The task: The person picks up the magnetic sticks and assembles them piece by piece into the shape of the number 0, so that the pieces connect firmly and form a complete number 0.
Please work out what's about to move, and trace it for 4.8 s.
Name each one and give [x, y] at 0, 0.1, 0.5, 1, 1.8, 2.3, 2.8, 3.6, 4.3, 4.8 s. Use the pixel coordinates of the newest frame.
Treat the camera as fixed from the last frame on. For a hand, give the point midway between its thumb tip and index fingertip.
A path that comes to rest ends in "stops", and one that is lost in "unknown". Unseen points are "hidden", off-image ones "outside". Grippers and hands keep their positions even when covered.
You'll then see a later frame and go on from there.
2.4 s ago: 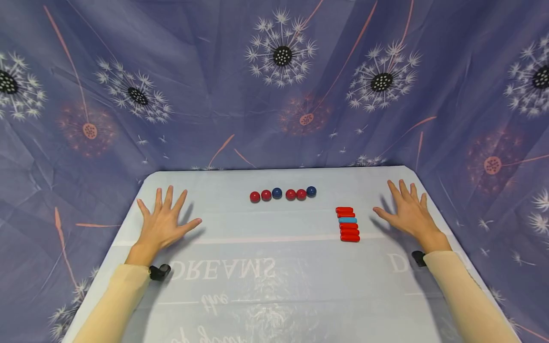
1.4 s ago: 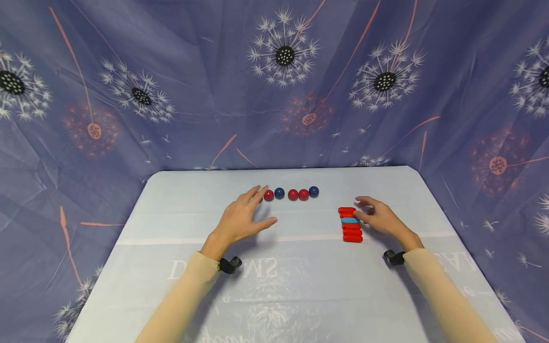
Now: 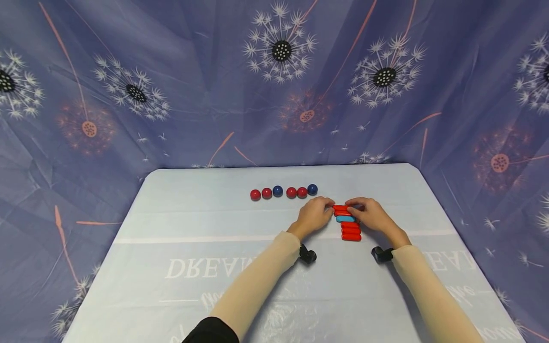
red magnetic stick: [341, 208] [341, 208] [340, 207] [337, 200] [308, 204] [289, 212] [285, 218] stops
left hand: [335, 208] [336, 208] [335, 209] [333, 201] [303, 205] [286, 213] [283, 217] stops
right hand: [349, 208] [348, 208] [347, 207] [343, 199] [312, 205] [294, 213] [290, 218] [291, 218] [311, 187] [316, 187]

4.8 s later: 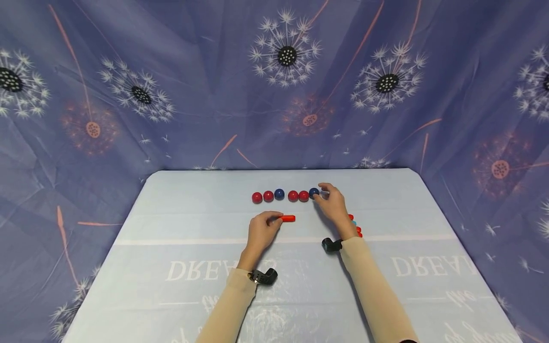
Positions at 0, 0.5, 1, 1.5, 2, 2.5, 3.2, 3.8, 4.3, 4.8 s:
dark blue magnetic ball: [314, 193] [314, 193] [320, 193] [309, 208] [303, 214] stops
left hand: [282, 219] [281, 217] [281, 217] [281, 217] [281, 216] [281, 216] [280, 217] [281, 218] [280, 218] [260, 198]
right hand: [318, 190] [315, 191] [321, 191] [311, 208] [304, 215] [301, 216] [300, 217] [297, 217] stops

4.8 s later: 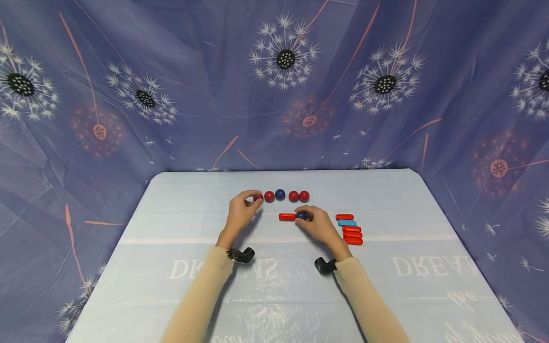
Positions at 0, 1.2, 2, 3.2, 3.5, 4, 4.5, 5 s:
red magnetic ball: [258, 198] [262, 203] [271, 215] stops
left hand: [261, 198] [264, 203] [272, 215] stops
right hand: [295, 218] [297, 217] [297, 218] [295, 216] [296, 216] [297, 215] [309, 211] [324, 212]

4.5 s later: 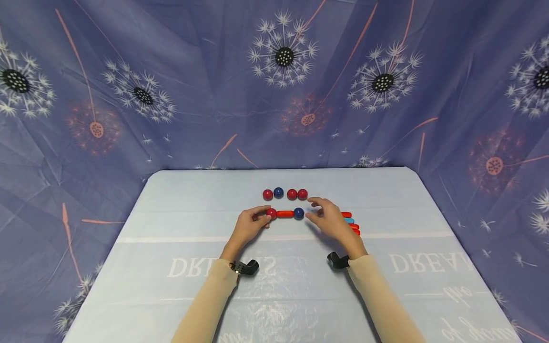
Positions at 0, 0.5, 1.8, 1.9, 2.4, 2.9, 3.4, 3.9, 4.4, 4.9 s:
red magnetic stick: [346, 214] hidden [343, 215] [343, 215] [342, 215] [342, 213] [338, 207] [321, 208] [304, 214] [294, 217]
right hand: [308, 209] [322, 210] [346, 214] [346, 215] [347, 215] [348, 214] [343, 208] [326, 211] [308, 217] [297, 218]

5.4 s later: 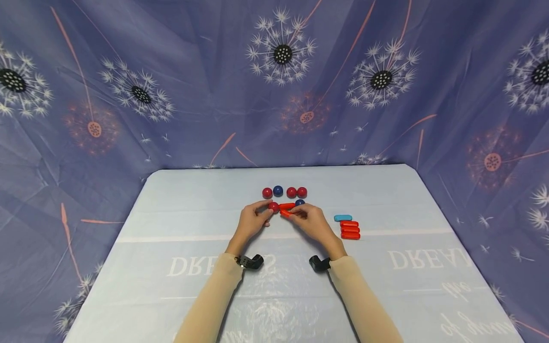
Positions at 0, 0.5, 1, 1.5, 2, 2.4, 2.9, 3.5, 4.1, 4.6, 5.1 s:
red magnetic stick: [287, 215] [284, 214] [283, 217] [275, 219] stops
red magnetic ball: [302, 192] [302, 192] [302, 192] [302, 192] [302, 192] [302, 192] [302, 192] [303, 192] [309, 193] [303, 200] [291, 216]
right hand: [290, 217] [288, 216] [286, 221] [278, 226] [282, 219] [298, 197] [304, 190] [304, 192] [310, 192] [304, 201] [291, 217]

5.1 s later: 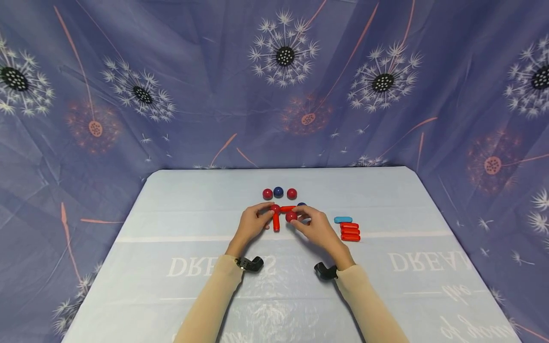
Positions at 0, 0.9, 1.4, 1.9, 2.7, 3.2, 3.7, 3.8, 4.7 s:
red magnetic ball: [292, 217] [280, 233] stops
left hand: [274, 210] [274, 209] [274, 209] [274, 209] [270, 214] [277, 236] stops
right hand: [291, 218] [278, 236] [275, 239] [278, 236] [323, 215] [352, 215] [349, 218] [348, 219] [348, 213]

